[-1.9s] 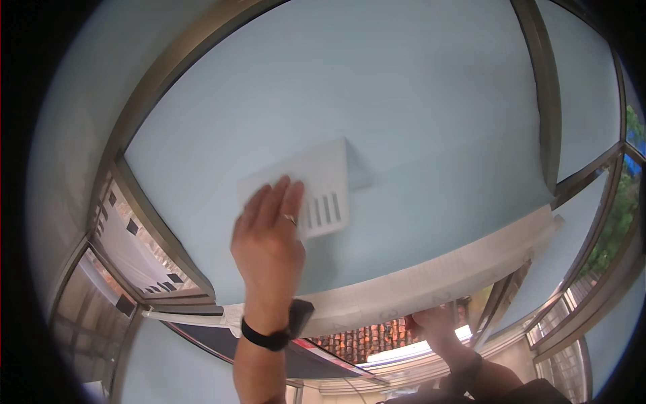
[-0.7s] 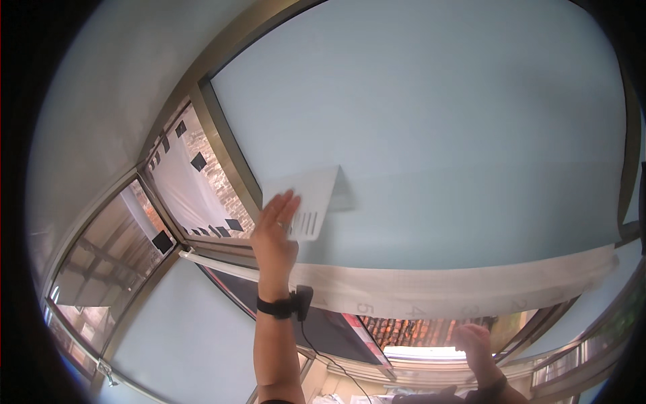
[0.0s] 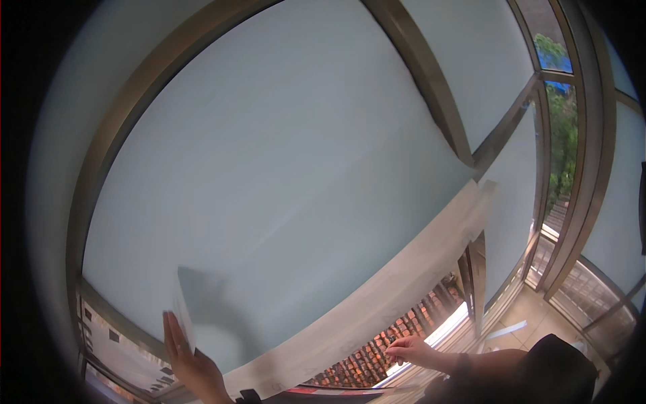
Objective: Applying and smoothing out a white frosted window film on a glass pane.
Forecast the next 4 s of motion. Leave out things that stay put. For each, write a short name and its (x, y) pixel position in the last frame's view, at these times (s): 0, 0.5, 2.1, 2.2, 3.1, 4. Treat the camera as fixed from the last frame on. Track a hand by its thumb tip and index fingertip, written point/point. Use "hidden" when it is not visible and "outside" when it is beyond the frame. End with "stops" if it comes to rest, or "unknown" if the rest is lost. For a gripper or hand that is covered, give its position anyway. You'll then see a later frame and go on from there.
white plastic squeegee: (183, 311) (325, 207) (400, 119) (404, 126) outside outside
white backing paper of the window film: (378, 301) (378, 301) (378, 301) (378, 301) (367, 303) (384, 315)
left hand: (189, 345)/(176, 314) (307, 238)/(313, 203) (396, 128)/(396, 111) (399, 137)/(400, 118) outside outside
right hand: (389, 351)/(388, 355) (410, 334)/(406, 340) (418, 330)/(416, 337) (418, 328)/(415, 334) (376, 322)/(372, 326) (384, 330)/(382, 327)

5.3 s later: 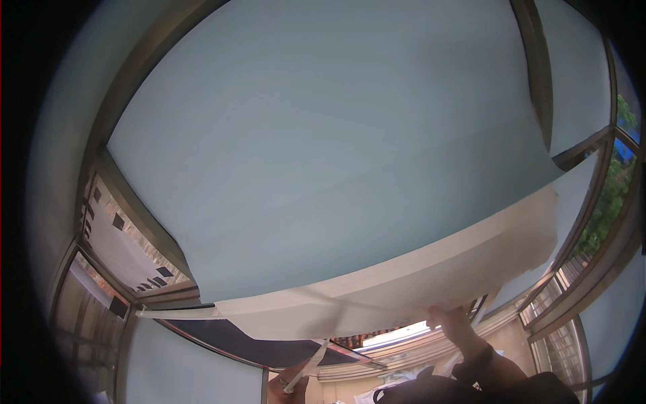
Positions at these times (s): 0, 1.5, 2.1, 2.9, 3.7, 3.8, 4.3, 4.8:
white plastic squeegee: (309, 366) (263, 248) (207, 242) (390, 163) (504, 105) (510, 124) (516, 138) (519, 117)
white backing paper of the window film: (399, 291) (401, 261) stops
left hand: (307, 378)/(305, 374) (239, 273)/(252, 240) (199, 276)/(204, 246) (351, 199)/(370, 157) (494, 133)/(503, 107) (500, 142)/(508, 116) (507, 147)/(516, 124) (510, 121)/(515, 99)
right hand: (429, 310)/(428, 308) (424, 320)/(418, 320) (421, 323)/(416, 323) (430, 324)/(425, 322) (452, 313)/(444, 312) (454, 312)/(446, 310) (459, 307)/(451, 306) (466, 310)/(457, 310)

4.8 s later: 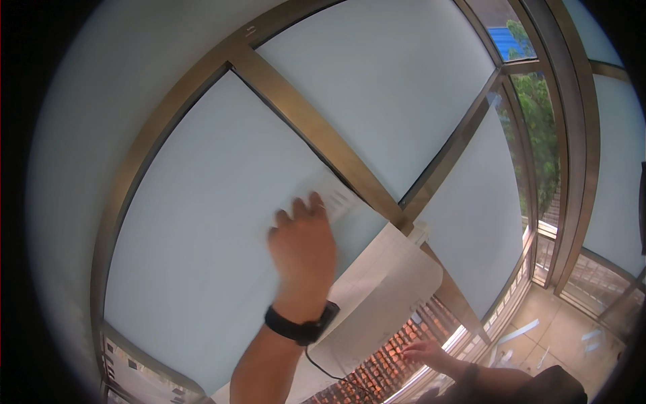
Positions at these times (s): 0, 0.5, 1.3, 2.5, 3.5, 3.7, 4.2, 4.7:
white plastic squeegee: (314, 206) (303, 238) outside outside (246, 342) (219, 344) (204, 362) (194, 370)
white backing paper of the window film: (361, 311) (361, 311) (370, 332) (379, 340) (370, 317) stops
left hand: (301, 221)/(304, 191) (278, 274)/(284, 242) outside outside (247, 355)/(245, 338) (222, 359)/(218, 341) (212, 381)/(204, 361) (199, 386)/(192, 368)
right hand: (406, 352)/(402, 354) (367, 360)/(362, 352) (347, 374)/(349, 372) (367, 380)/(367, 385) (375, 390)/(373, 389) (376, 390)/(374, 389) (372, 388)/(371, 388) (370, 390)/(371, 389)

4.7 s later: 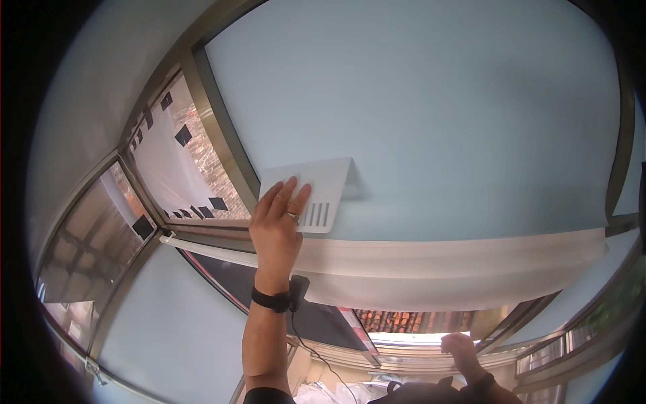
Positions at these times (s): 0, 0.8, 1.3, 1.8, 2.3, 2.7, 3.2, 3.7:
white plastic squeegee: (307, 195) (312, 209) (489, 186) (548, 187) (578, 203) (589, 193) (596, 191) (599, 194)
left hand: (290, 220)/(308, 191) (287, 239)/(305, 207) (461, 211)/(487, 180) (535, 207)/(548, 183) (570, 220)/(582, 196) (582, 207)/(592, 187) (589, 203)/(598, 183) (593, 206)/(601, 187)
right hand: (445, 341)/(443, 341) (447, 343)/(443, 343) (443, 344)/(439, 344) (452, 340)/(448, 341) (461, 333)/(456, 332) (468, 328)/(462, 328) (477, 327)/(470, 327) (473, 329)/(467, 330)

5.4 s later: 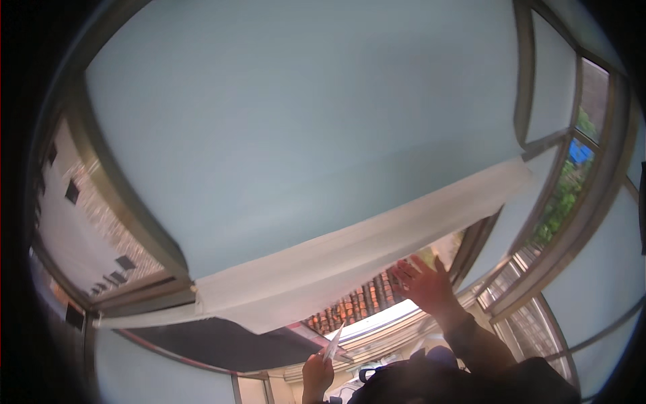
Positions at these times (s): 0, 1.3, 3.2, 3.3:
white backing paper of the window film: (353, 255) (389, 254) (376, 262) (376, 261)

